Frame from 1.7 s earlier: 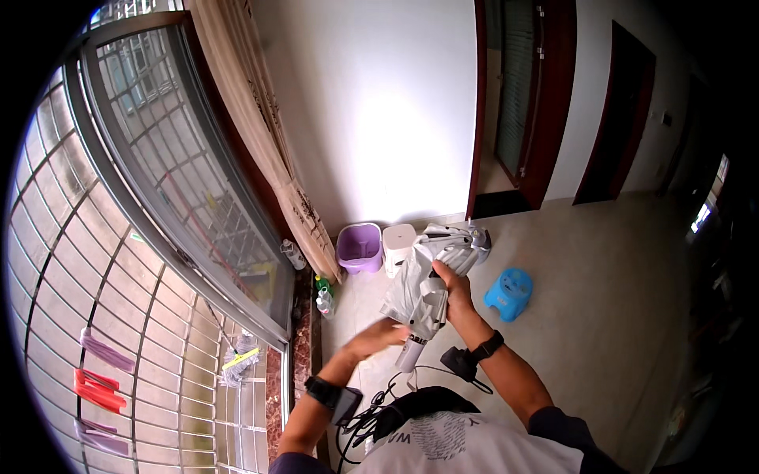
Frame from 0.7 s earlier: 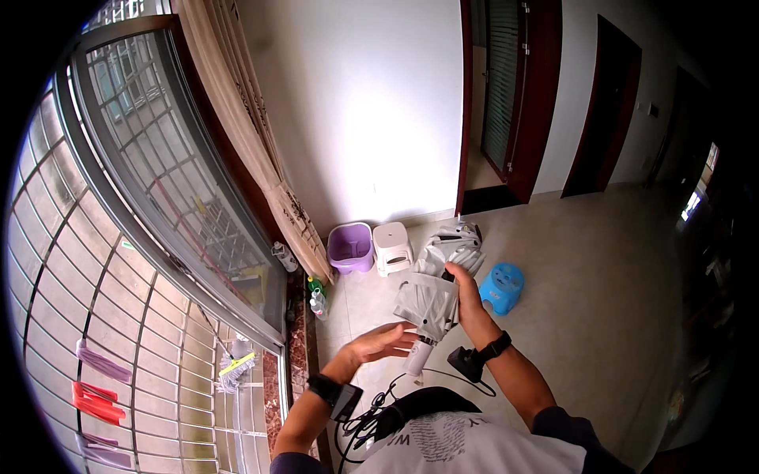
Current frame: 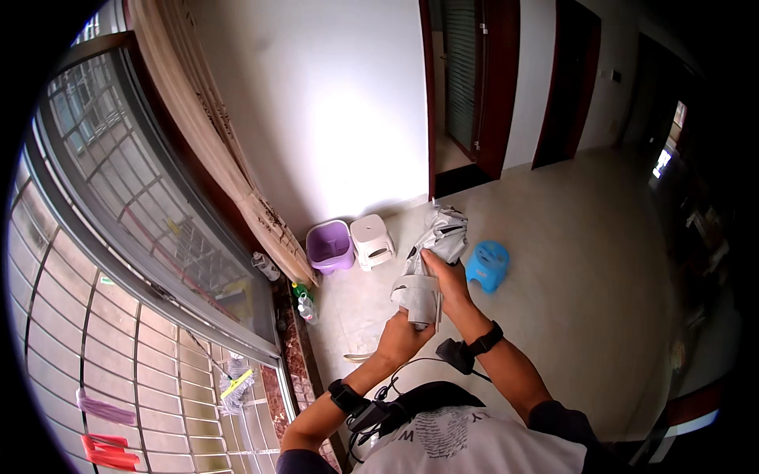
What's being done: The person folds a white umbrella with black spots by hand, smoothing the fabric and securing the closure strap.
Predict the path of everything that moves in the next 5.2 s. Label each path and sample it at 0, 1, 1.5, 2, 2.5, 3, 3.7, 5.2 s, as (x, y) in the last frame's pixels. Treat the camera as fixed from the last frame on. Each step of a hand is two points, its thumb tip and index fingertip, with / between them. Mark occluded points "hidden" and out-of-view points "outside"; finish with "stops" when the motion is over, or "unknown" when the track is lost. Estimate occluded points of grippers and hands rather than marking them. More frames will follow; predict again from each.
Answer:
white umbrella with black spots: (426, 275) (562, 260) (616, 260) (627, 221) (634, 214) (642, 205) (654, 204) (667, 183)
left hand: (428, 324)/(423, 314) (546, 301)/(536, 280) (611, 275)/(609, 280) (619, 243)/(618, 230) (633, 219)/(632, 225) (641, 213)/(638, 209) (649, 212)/(647, 204) (666, 181)/(663, 184)
right hand: (428, 254)/(430, 247) (568, 242)/(564, 243) (625, 245)/(618, 248) (634, 210)/(631, 213) (642, 205)/(635, 206) (649, 210)/(642, 210) (655, 202)/(656, 205) (668, 181)/(666, 182)

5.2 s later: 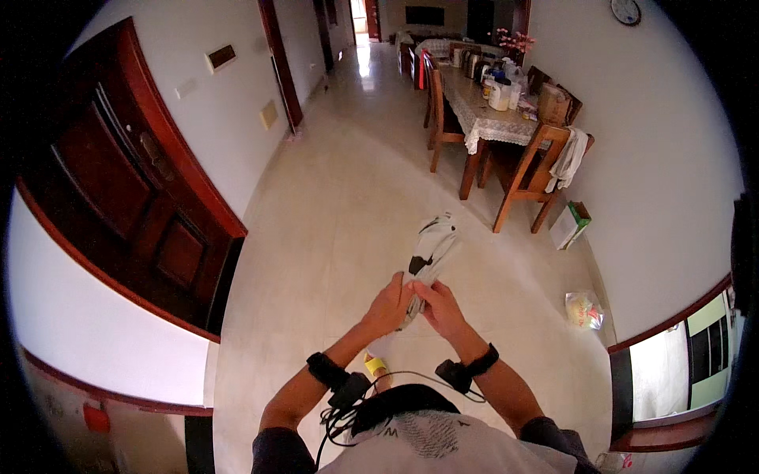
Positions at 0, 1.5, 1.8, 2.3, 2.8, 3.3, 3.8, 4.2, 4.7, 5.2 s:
white umbrella with black spots: (417, 281) (402, 104) (396, 90) (379, 60) (377, 60) (375, 44) (371, 46) (376, 38) stops
left hand: (413, 285)/(406, 281) (381, 113)/(380, 114) (376, 103)/(373, 100) (368, 63)/(374, 68) (369, 66)/(368, 68) (369, 46)/(371, 49) (370, 47)/(369, 50) (372, 40)/(371, 44) (368, 35)/(370, 39) (366, 30)/(371, 35)
right hand: (421, 283)/(413, 277) (395, 98)/(390, 101) (391, 85)/(392, 91) (377, 60)/(375, 65) (372, 57)/(371, 59) (377, 44)/(375, 47) (372, 46)/(370, 48) (378, 37)/(375, 39) (372, 34)/(369, 37) (378, 34)/(376, 38)

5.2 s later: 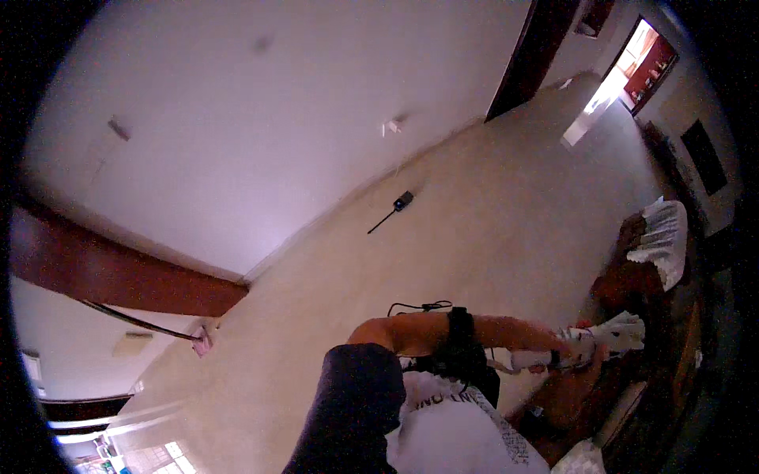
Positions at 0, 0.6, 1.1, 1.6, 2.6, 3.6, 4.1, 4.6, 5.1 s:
white umbrella with black spots: (578, 347) (611, 236) (605, 196) (617, 145) (645, 122) (684, 151) (701, 189) (702, 198) (719, 211)
left hand: (567, 337)/(556, 356) (612, 229)/(606, 246) (597, 173)/(594, 180) (611, 130)/(609, 136) (641, 118)/(640, 121) (682, 147)/(682, 151) (700, 184)/(697, 192) (700, 195)/(700, 197) (717, 203)/(717, 210)
right hand: (593, 334)/(580, 327) (623, 239)/(611, 235) (608, 194)/(603, 193) (609, 140)/(619, 149) (641, 114)/(650, 126) (682, 145)/(680, 146) (701, 183)/(701, 189) (703, 193)/(701, 196) (715, 206)/(718, 209)

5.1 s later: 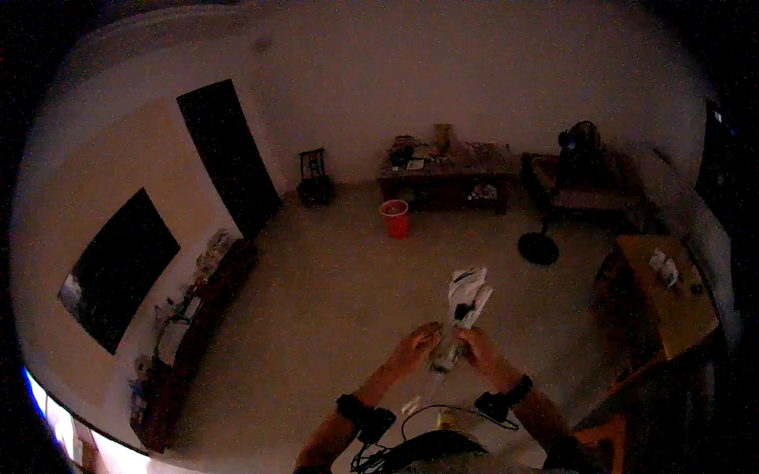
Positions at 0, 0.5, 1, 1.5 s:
white umbrella with black spots: (457, 329) (395, 306) outside hidden
left hand: (434, 340)/(435, 329) (352, 351)/(370, 356) unknown
right hand: (457, 354)/(455, 333) (407, 311)/(404, 297) unknown

